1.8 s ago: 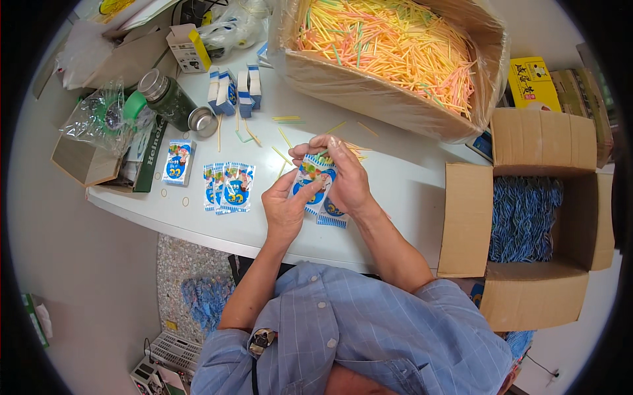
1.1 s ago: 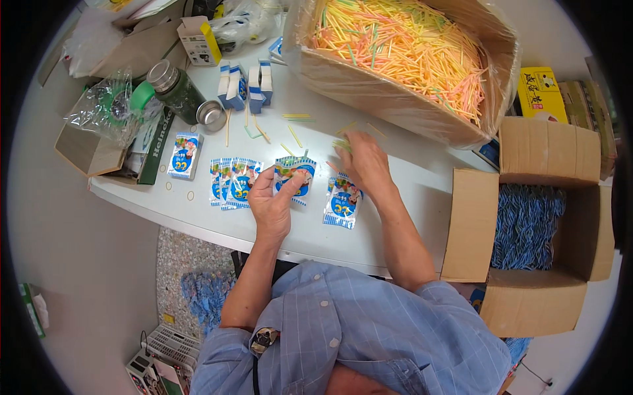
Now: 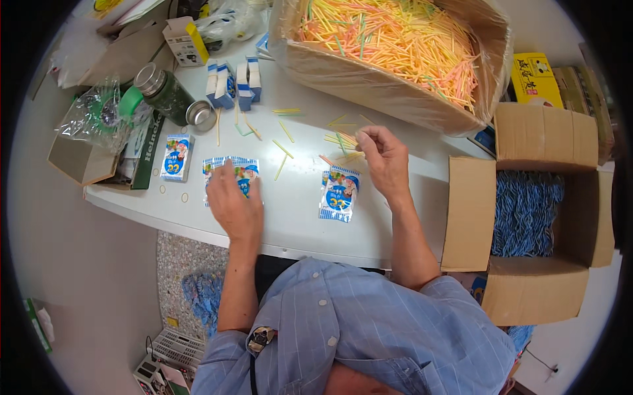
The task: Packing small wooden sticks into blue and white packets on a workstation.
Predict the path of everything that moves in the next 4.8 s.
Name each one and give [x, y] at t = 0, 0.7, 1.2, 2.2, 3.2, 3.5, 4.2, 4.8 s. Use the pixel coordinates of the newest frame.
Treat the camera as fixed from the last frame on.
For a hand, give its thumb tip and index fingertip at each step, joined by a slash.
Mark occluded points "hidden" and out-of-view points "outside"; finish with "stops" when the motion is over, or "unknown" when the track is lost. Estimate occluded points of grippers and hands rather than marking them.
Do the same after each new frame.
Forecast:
blue and white packet: [339, 194] [343, 196] [335, 191] [313, 120] [288, 175] [305, 190] [305, 191] [304, 185]
bundle of colored sticks: hidden hidden hidden [320, 165] [334, 116] [339, 127] [321, 151] hidden
left hand: [251, 172]/[232, 163] [336, 193]/[320, 191] [327, 193]/[321, 191] [309, 112]/[322, 122] [286, 175]/[291, 176] [301, 187]/[307, 186] [302, 187]/[306, 180] [300, 181]/[294, 165]
right hand: [361, 137]/[358, 136] outside outside [305, 153]/[302, 163] [334, 102]/[320, 106] [343, 114]/[326, 122] [312, 152]/[299, 156] [330, 143]/[295, 146]

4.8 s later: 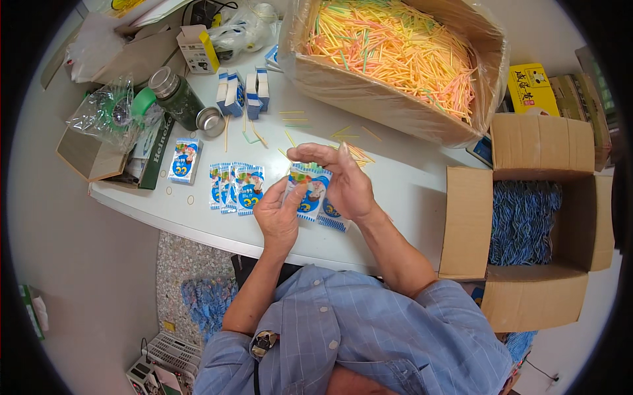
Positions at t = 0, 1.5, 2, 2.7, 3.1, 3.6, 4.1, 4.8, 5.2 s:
blue and white packet: [307, 191] [248, 188] stops
blue and white packet: [334, 207] [334, 207] [340, 201] [336, 200] [253, 109] [264, 120] [276, 162] [291, 181] [304, 190]
blue and white packet: hidden hidden hidden hidden [270, 140] [271, 140] [283, 180] [317, 207] [317, 207]
bundle of colored sticks: hidden hidden hidden outside [379, 59] [296, 160] [311, 145] [350, 136] [337, 151]
left hand: [303, 188]/[297, 172] [332, 202]/[322, 204] [333, 202]/[326, 203] [325, 197]/[321, 198] [238, 106]/[253, 98] [255, 118]/[263, 122] [278, 164]/[279, 157] [291, 181]/[295, 179] [301, 189]/[305, 191]
right hand: [333, 151]/[299, 153] outside [343, 2]/[348, 2] outside [371, 56]/[372, 74] [284, 156]/[286, 165] [306, 151]/[304, 141] [352, 127]/[339, 127] [337, 143]/[325, 145]

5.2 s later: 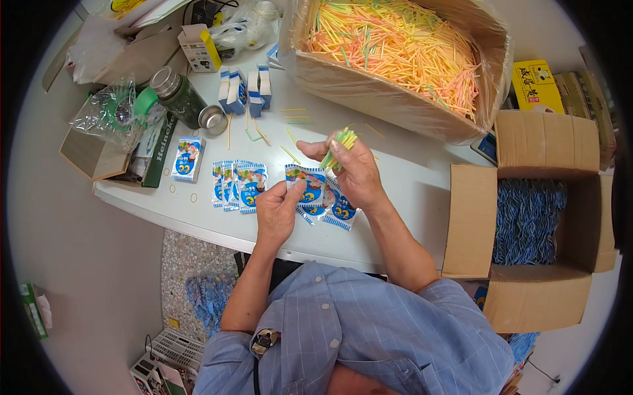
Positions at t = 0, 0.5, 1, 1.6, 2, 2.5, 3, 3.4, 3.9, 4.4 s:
blue and white packet: [306, 188] [306, 191] [310, 193] [318, 196] [317, 196] stops
bundle of colored sticks: [339, 148] [343, 151] [344, 146] [347, 146] [331, 159] [323, 164] [320, 174] stops
left hand: [303, 186]/[308, 188] [299, 186]/[304, 184] [299, 188]/[303, 185] [306, 195]/[313, 194] [308, 195]/[314, 190] [319, 192]/[314, 176] [319, 194]/[318, 184] stops
right hand: [339, 140]/[327, 142] [338, 144]/[327, 145] [343, 140]/[331, 141] [350, 139]/[336, 138] [329, 158]/[317, 161] [318, 165]/[301, 164] [328, 159]/[299, 153] [350, 149]/[316, 131] [333, 157]/[303, 143] [336, 156]/[303, 150]

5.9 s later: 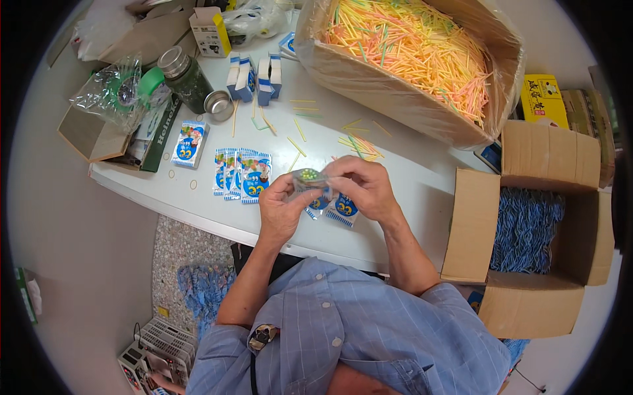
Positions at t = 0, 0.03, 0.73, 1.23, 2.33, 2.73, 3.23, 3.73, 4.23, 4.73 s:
blue and white packet: [311, 185] [306, 185] [267, 171] [266, 177] stops
blue and white packet: [318, 203] [318, 203] [318, 203] [330, 194] [305, 172] [334, 108] [264, 148] [298, 175] [315, 189] [312, 192]
bundle of colored sticks: hidden hidden hidden hidden outside [365, 29] [320, 116] [339, 116] [346, 131] [327, 152]
left hand: [317, 193]/[312, 176] [316, 193]/[312, 176] [302, 184]/[289, 167] [323, 196]/[313, 189] [304, 179]/[304, 181] [322, 101]/[329, 96] [260, 145]/[262, 141] [292, 169]/[295, 171] [308, 183]/[311, 185] [308, 183]/[311, 176]
right hand: [329, 183]/[326, 177] [328, 182]/[324, 177] [371, 167]/[368, 165] [416, 15]/[412, 15] outside [332, 156]/[330, 167] [313, 125]/[308, 118] [337, 108]/[325, 109] [350, 124]/[335, 123] [321, 156]/[305, 149]

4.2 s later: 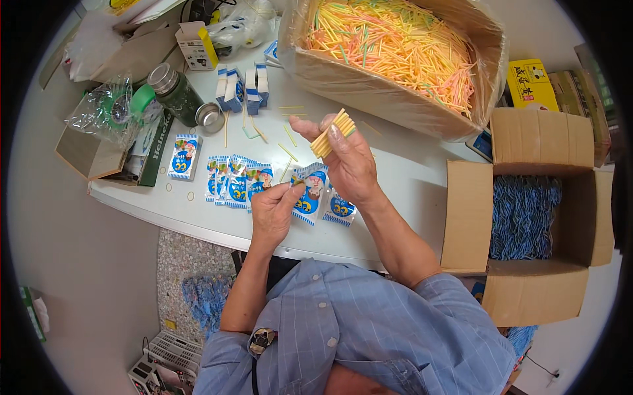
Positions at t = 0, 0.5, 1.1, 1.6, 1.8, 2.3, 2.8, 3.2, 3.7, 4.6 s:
blue and white packet: [308, 193] [304, 195] [297, 190] [265, 182] stops
blue and white packet: [341, 204] [341, 204] [341, 204] [341, 204] [341, 204] [341, 200] [344, 202] [336, 195] [329, 105] [312, 184]
blue and white packet: hidden hidden hidden hidden hidden hidden hidden hidden [341, 129] [312, 181]
bundle of colored sticks: [332, 133] [316, 156] hidden hidden hidden hidden hidden hidden hidden hidden
bundle of colored sticks: hidden hidden hidden hidden hidden hidden hidden outside [335, 29] [330, 126]
left hand: [301, 187]/[304, 188] [301, 187]/[303, 180] [304, 188]/[295, 173] [273, 186]/[258, 168] [294, 187]/[278, 176] [340, 201]/[323, 199] [335, 199]/[330, 198] [326, 196]/[325, 193] [304, 95]/[317, 104] [306, 174]/[307, 179]
right hand: [335, 126]/[321, 126] [310, 160]/[295, 154] [318, 172]/[312, 149] [355, 155]/[354, 150] [378, 152]/[377, 147] [378, 11]/[374, 8] [339, 7]/[342, 4] outside [314, 154]/[310, 159] [325, 123]/[320, 121]

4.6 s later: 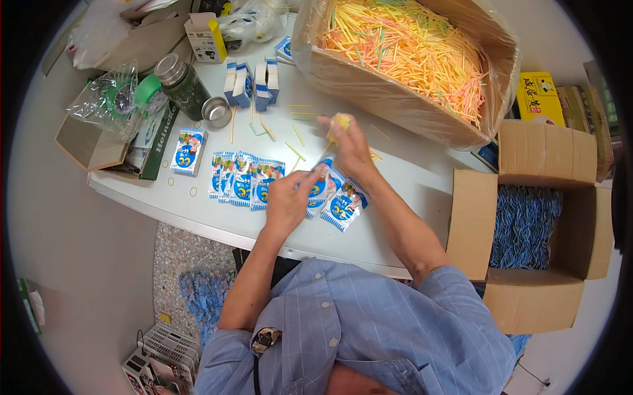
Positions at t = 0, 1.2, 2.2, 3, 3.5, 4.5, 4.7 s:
blue and white packet: [318, 186] [323, 196] [292, 200] [296, 198] [308, 201] [313, 202] [313, 202]
bundle of colored sticks: [338, 127] [346, 147] hidden hidden hidden hidden hidden
small bunch of yellow sticks: hidden hidden [356, 151] [352, 134] [336, 149] [324, 164] [323, 164]
left hand: [313, 175]/[313, 180] [318, 188]/[320, 193] [288, 194]/[290, 188] [291, 187]/[293, 181] [298, 193]/[301, 188] [308, 193]/[306, 184] unknown
right hand: [333, 124]/[328, 121] [351, 137]/[337, 137] [362, 150]/[365, 138] [352, 137]/[348, 134] [342, 147]/[334, 144] [325, 172]/[323, 167] [327, 166]/[322, 163]

